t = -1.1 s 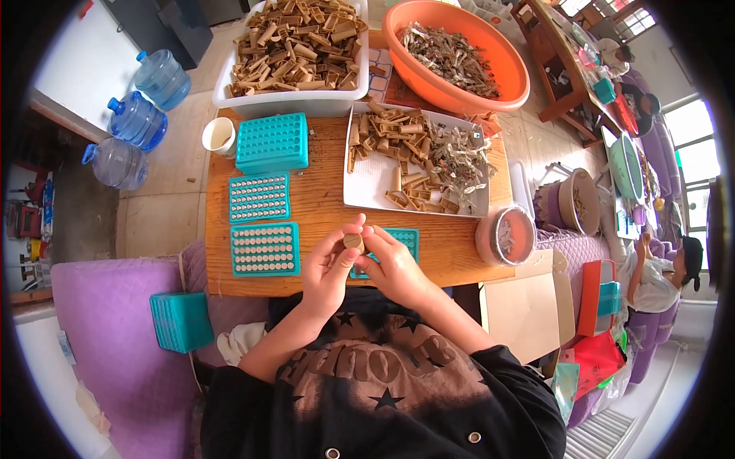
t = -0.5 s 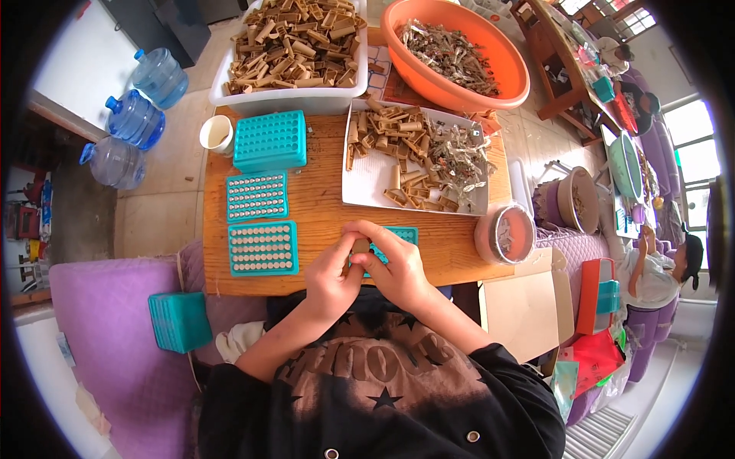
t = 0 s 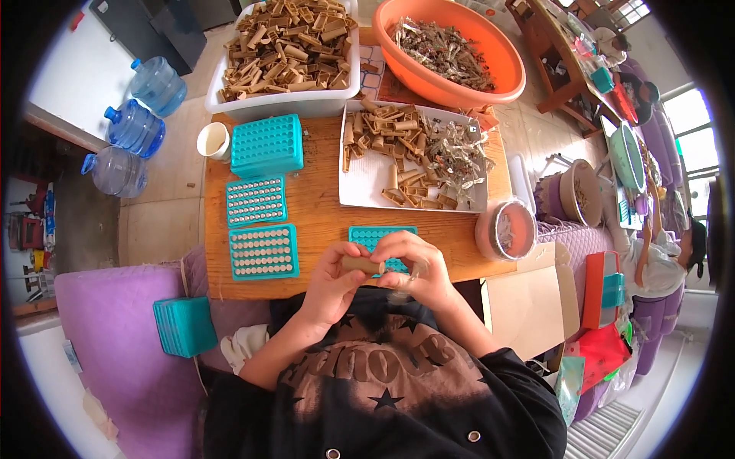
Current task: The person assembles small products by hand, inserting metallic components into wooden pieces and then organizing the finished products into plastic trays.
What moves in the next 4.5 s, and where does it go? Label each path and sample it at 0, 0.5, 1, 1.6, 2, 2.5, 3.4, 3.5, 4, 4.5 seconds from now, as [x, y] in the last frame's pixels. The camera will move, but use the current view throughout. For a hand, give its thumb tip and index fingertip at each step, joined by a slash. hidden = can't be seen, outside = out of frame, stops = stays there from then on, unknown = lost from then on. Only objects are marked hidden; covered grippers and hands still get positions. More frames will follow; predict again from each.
brown cylindrical tube: [362, 265] [377, 268] [351, 286] [347, 264] [390, 265] [383, 259] [420, 268] [453, 255] hidden hidden
metal component with clear plastic strip: [405, 285] [395, 276] [374, 305] [348, 301] [367, 312] [371, 309] [378, 304] hidden hidden hidden
left hand: [356, 274]/[354, 251] [375, 272]/[379, 259] [369, 300]/[363, 286] [358, 273]/[365, 270] [386, 270]/[405, 261] [387, 270]/[391, 243] [417, 281]/[426, 280] [438, 258]/[443, 253] [387, 201]/[390, 190] [359, 248]/[383, 260]
right hand: [376, 285]/[373, 255] [377, 270]/[376, 243] [495, 225]/[495, 219] [509, 226]/[505, 216] [408, 267]/[415, 248] [396, 267]/[390, 250] [430, 272]/[431, 258] [461, 261]/[464, 240] [530, 180]/[534, 173] [444, 190]/[441, 179]

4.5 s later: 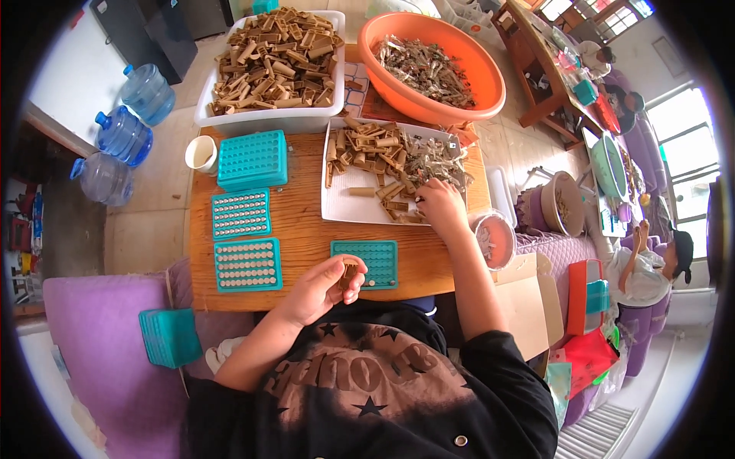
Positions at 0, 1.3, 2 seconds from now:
brown cylindrical tube: [348, 273] [333, 261] [349, 290]
metal component with clear plastic strip: [420, 199] [364, 270] [339, 313]
left hand: [340, 261]/[363, 273] [338, 264]/[350, 253] [351, 307]/[356, 279]
right hand: [424, 204]/[421, 193] [369, 274]/[375, 263] [355, 298]/[364, 288]

